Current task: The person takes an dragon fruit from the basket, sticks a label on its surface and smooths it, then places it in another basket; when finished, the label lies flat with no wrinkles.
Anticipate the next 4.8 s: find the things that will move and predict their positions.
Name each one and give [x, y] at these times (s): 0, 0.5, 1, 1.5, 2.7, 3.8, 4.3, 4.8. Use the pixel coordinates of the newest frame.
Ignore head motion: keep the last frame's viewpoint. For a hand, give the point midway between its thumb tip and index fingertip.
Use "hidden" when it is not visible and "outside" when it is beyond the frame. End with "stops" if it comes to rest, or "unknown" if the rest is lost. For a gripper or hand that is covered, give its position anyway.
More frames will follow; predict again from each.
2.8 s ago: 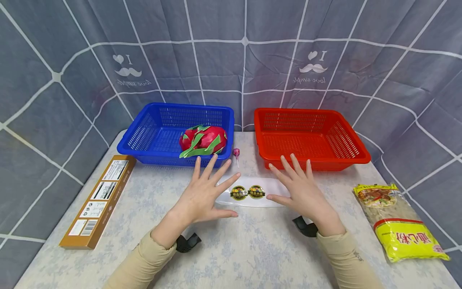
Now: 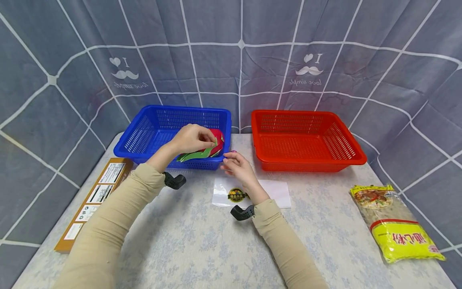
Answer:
pink dragon fruit with long green tip: [209, 145] [211, 144] [211, 143] [209, 143] [238, 167] [243, 218] [247, 226] [245, 225]
left hand: [212, 145] [213, 148] [211, 145] [205, 137] [216, 154] [232, 210] [238, 217] [233, 211]
right hand: [222, 158] [222, 157] [222, 157] [222, 157] [258, 161] [259, 213] [264, 218] [263, 200]

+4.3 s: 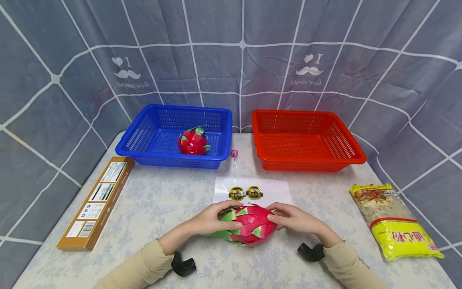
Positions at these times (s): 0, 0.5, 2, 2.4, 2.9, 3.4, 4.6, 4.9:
pink dragon fruit with long green tip: [248, 224] [246, 223] [245, 223] [245, 223] [245, 223] [245, 223] [239, 204] [240, 203]
left hand: [239, 215] [234, 209] [221, 194] [223, 195] [223, 195] [238, 202] [237, 207] [238, 207]
right hand: [264, 217] [264, 199] [257, 191] [256, 193] [259, 190] [262, 187] [260, 194] [256, 195]

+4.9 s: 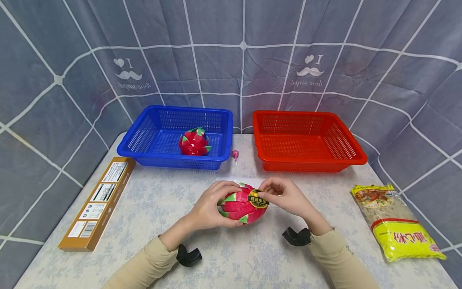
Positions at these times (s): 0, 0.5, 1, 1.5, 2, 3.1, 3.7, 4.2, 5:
pink dragon fruit with long green tip: [241, 204] [240, 202] [240, 201] [238, 205] [238, 212] stops
round black and gold label: [258, 199] [258, 195] [258, 194] [251, 198] [248, 205] [253, 211] [253, 212] [252, 209] [250, 210]
left hand: [239, 208] [239, 206] [238, 204] [240, 207] [238, 204] [244, 213] stops
right hand: [257, 195] [253, 196] [249, 196] [243, 199] [241, 201] [248, 204] [251, 201] [251, 199] [252, 210]

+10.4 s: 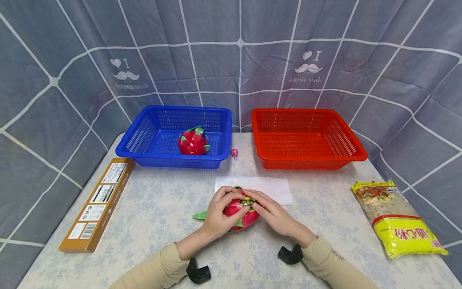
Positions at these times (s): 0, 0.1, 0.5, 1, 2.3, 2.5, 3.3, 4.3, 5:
pink dragon fruit with long green tip: [237, 210] [237, 210] [238, 212] [239, 212] [246, 217] [252, 217] [302, 133] [282, 144] [282, 144]
round black and gold label: [249, 203] [249, 203] [250, 204] [250, 203] [260, 208] [270, 207] [317, 135] [288, 152] [288, 152]
left hand: [243, 206] [244, 205] [241, 201] [239, 198] [242, 206] [239, 200] [250, 164] [238, 142] [187, 120]
right hand: [246, 199] [247, 199] [250, 200] [249, 201] [256, 209] [267, 207] [313, 133] [284, 125] [236, 148]

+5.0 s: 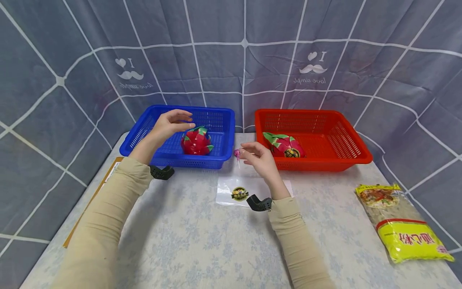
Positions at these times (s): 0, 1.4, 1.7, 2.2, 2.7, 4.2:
glossy red dragon fruit: [196, 142] [197, 142] [197, 142] [191, 138] [211, 148] [243, 227]
left hand: [190, 120] [187, 140] [187, 141] [185, 128] [205, 134] [236, 215]
right hand: [239, 149] [227, 157] [228, 157] [228, 157] [236, 149] [259, 205]

